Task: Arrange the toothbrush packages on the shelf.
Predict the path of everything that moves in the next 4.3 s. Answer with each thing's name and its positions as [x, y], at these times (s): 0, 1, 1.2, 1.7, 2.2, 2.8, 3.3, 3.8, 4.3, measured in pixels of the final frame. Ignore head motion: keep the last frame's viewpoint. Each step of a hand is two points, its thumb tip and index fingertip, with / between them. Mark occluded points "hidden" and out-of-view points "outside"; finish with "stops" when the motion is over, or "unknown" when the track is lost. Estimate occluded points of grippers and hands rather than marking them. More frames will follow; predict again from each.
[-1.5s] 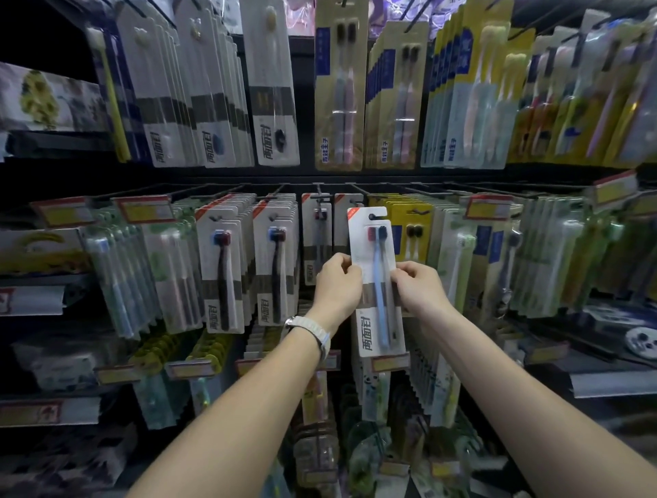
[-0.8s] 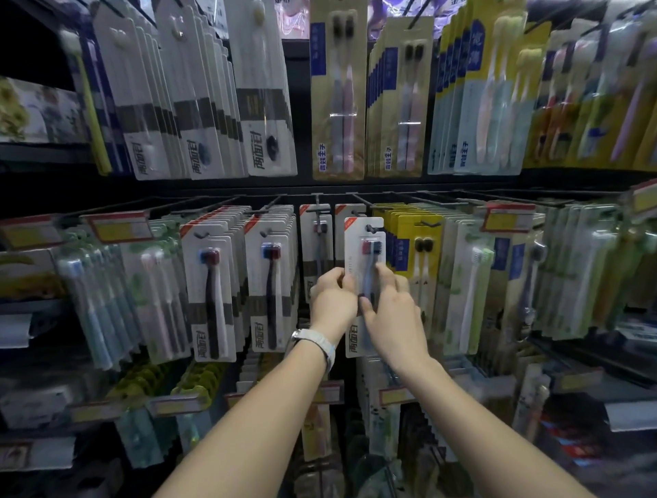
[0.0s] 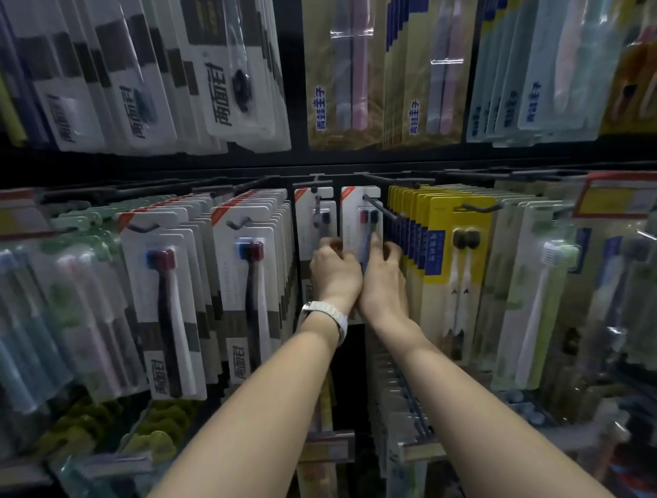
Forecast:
white pack of black and white toothbrushes: [164, 306] [164, 306] [164, 306] [164, 306] [159, 310] [110, 346] [147, 378] [296, 349] [291, 338]
left hand: [345, 248]/[341, 242] [289, 333]/[295, 314] [218, 342]/[223, 316] [143, 334]/[130, 297] [141, 329]/[125, 294] [89, 347]/[112, 335] [144, 366]/[162, 335] [297, 400]/[313, 358] [303, 400]/[313, 350]
right hand: [357, 262]/[375, 237] [304, 350]/[320, 307] [244, 355]/[279, 308] [152, 345]/[212, 298] [146, 345]/[206, 299] [126, 352]/[134, 361] [154, 411]/[161, 385] [327, 378]/[317, 353] [328, 374]/[311, 344]

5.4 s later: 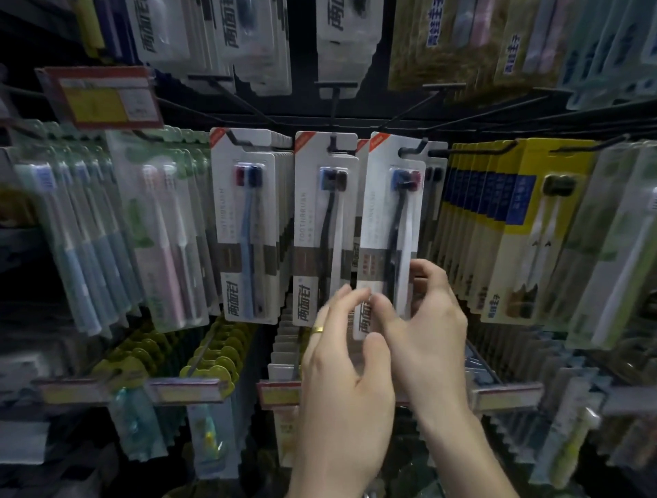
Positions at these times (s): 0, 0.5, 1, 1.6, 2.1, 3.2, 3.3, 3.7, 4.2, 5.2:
white pack of black and white toothbrushes: [389, 236] [374, 210] [369, 208] [369, 208] [369, 208] [369, 208] [369, 208] [369, 208] [369, 208] hidden
white pack of black and white toothbrushes: [324, 229] [324, 229] [324, 229] [324, 229] [324, 236] [367, 264] [391, 260] [424, 267] [419, 265] [380, 214]
left hand: [374, 319]/[386, 280] [357, 348]/[377, 333] [319, 333]/[336, 317] [313, 314]/[308, 273] [303, 311]/[295, 273] [353, 348]/[362, 331] [368, 353]/[378, 332] [394, 350]/[401, 316] [397, 341]/[407, 313] [373, 334]/[376, 302]
right hand: [372, 293]/[406, 261] [367, 248]/[395, 221] [366, 240]/[390, 232] [340, 307]/[359, 268] [345, 314]/[352, 280] [380, 357]/[374, 342] [397, 359]/[393, 343] [437, 357]/[423, 336] [436, 348]/[419, 326] [372, 261]/[405, 248]

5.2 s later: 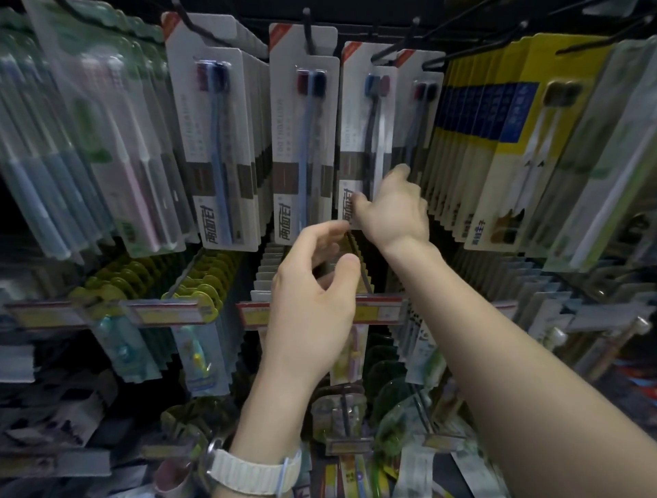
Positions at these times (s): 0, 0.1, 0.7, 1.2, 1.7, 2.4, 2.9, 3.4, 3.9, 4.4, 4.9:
white pack of blue and grey toothbrushes: [303, 136] [303, 136] [303, 136] [303, 136] [296, 142] [294, 150] [294, 157] [351, 174] [443, 191] [505, 161] [500, 161]
left hand: [353, 251]/[356, 218] [342, 252]/[348, 223] [307, 249]/[317, 226] [258, 259]/[263, 236] [269, 265]/[274, 244] [270, 257]/[256, 213] [286, 247]/[298, 227] [326, 271]/[347, 259] [411, 283]/[430, 263] [455, 270]/[482, 231] [449, 276]/[461, 207]
right hand: [357, 188]/[392, 174] [355, 187]/[385, 175] [347, 188]/[391, 171] [308, 225]/[326, 205] [299, 236]/[323, 214] [314, 235]/[303, 239] [327, 260]/[306, 258] [369, 298]/[351, 300] [422, 287]/[463, 237] [468, 263]/[520, 215] [476, 246]/[525, 189]

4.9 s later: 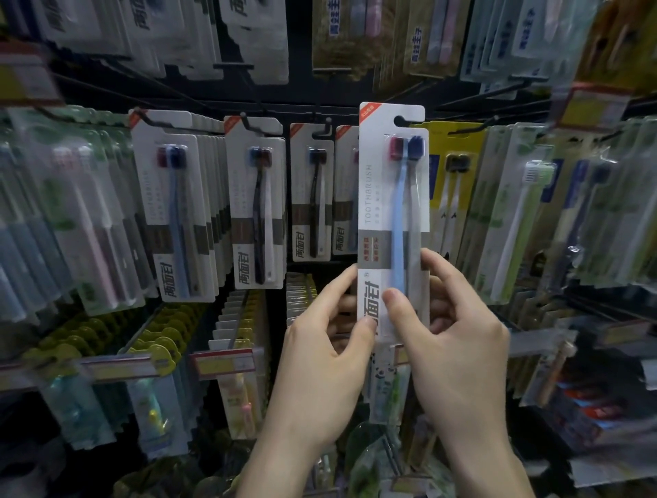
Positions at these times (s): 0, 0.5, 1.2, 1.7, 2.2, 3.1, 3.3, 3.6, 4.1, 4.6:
white pack of blue and grey toothbrushes: [394, 223] [400, 230] [406, 233] [379, 213] [359, 195] [346, 191] stops
white pack of blue and grey toothbrushes: [172, 206] [172, 206] [172, 206] [172, 206] [172, 206] [172, 206] [172, 206] [172, 206] [166, 212] [130, 229]
left hand: [370, 316]/[372, 258] [367, 318]/[366, 263] [375, 324]/[378, 263] [354, 311]/[356, 260] [309, 306]/[310, 262] [232, 304]/[232, 273] [194, 299]/[185, 265] [158, 301]/[132, 261] [146, 304]/[118, 263] [132, 297]/[149, 275]
right hand: [387, 290]/[422, 242] [398, 296]/[428, 251] [400, 283]/[432, 234] [373, 257]/[401, 227] [363, 239]/[383, 205] [290, 259]/[309, 243] [235, 278]/[249, 257] [186, 274]/[217, 248] [159, 277]/[178, 276] [154, 298]/[138, 292]

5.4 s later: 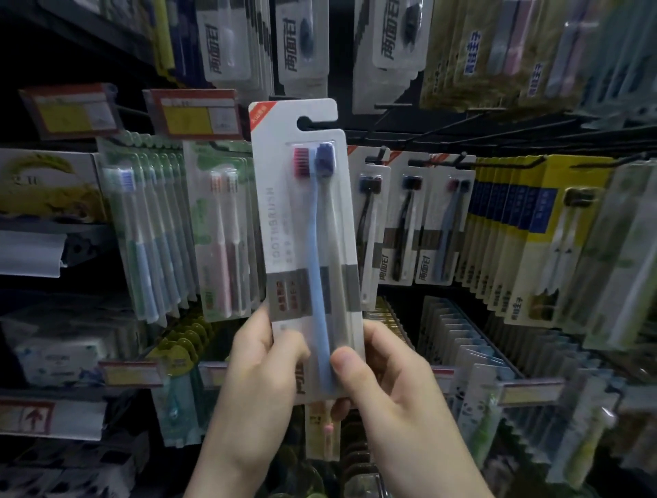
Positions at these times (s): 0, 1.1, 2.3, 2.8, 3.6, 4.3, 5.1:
white pack of blue and grey toothbrushes: [308, 252] [531, 266] [473, 236] [449, 217] [456, 217] stops
white pack of black and white toothbrushes: [368, 226] [368, 226] [368, 226] [368, 226] [368, 226] [367, 235] [371, 253]
left hand: [301, 335]/[336, 302] [483, 357]/[493, 296] [454, 334]/[449, 284] [400, 330]/[408, 299] [328, 328]/[331, 296] [306, 333]/[309, 302] [349, 329]/[349, 293]
right hand: [335, 349]/[317, 335] [537, 339]/[516, 323] [463, 282]/[493, 259] [441, 264]/[475, 232] [359, 276]/[386, 248] [361, 286]/[367, 277] [368, 318]/[369, 301]

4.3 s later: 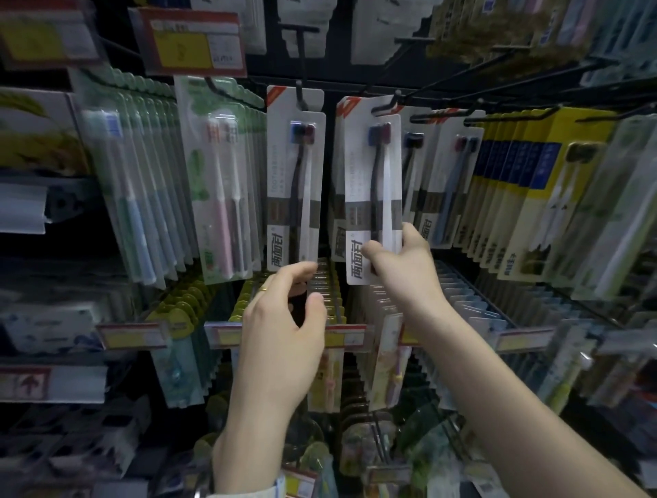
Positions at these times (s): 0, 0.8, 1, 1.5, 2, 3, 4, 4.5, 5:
white pack of black and white toothbrushes: [373, 191] [386, 205] [395, 194] [448, 211] [488, 199] [480, 210] [415, 183] [406, 175] [408, 181]
left hand: [316, 288]/[319, 258] [363, 282]/[361, 247] [365, 283]/[378, 256] [406, 286]/[430, 263] [443, 279]/[464, 253] [437, 292]/[453, 243] [416, 288]/[429, 250] [386, 283]/[397, 253] [348, 282]/[353, 251]
right hand: [367, 244]/[372, 235] [381, 272]/[381, 254] [384, 273]/[387, 252] [441, 297]/[464, 244] [487, 297]/[484, 267] [483, 285]/[478, 259] [404, 224]/[428, 213] [389, 215]/[416, 197] [363, 220]/[371, 218]

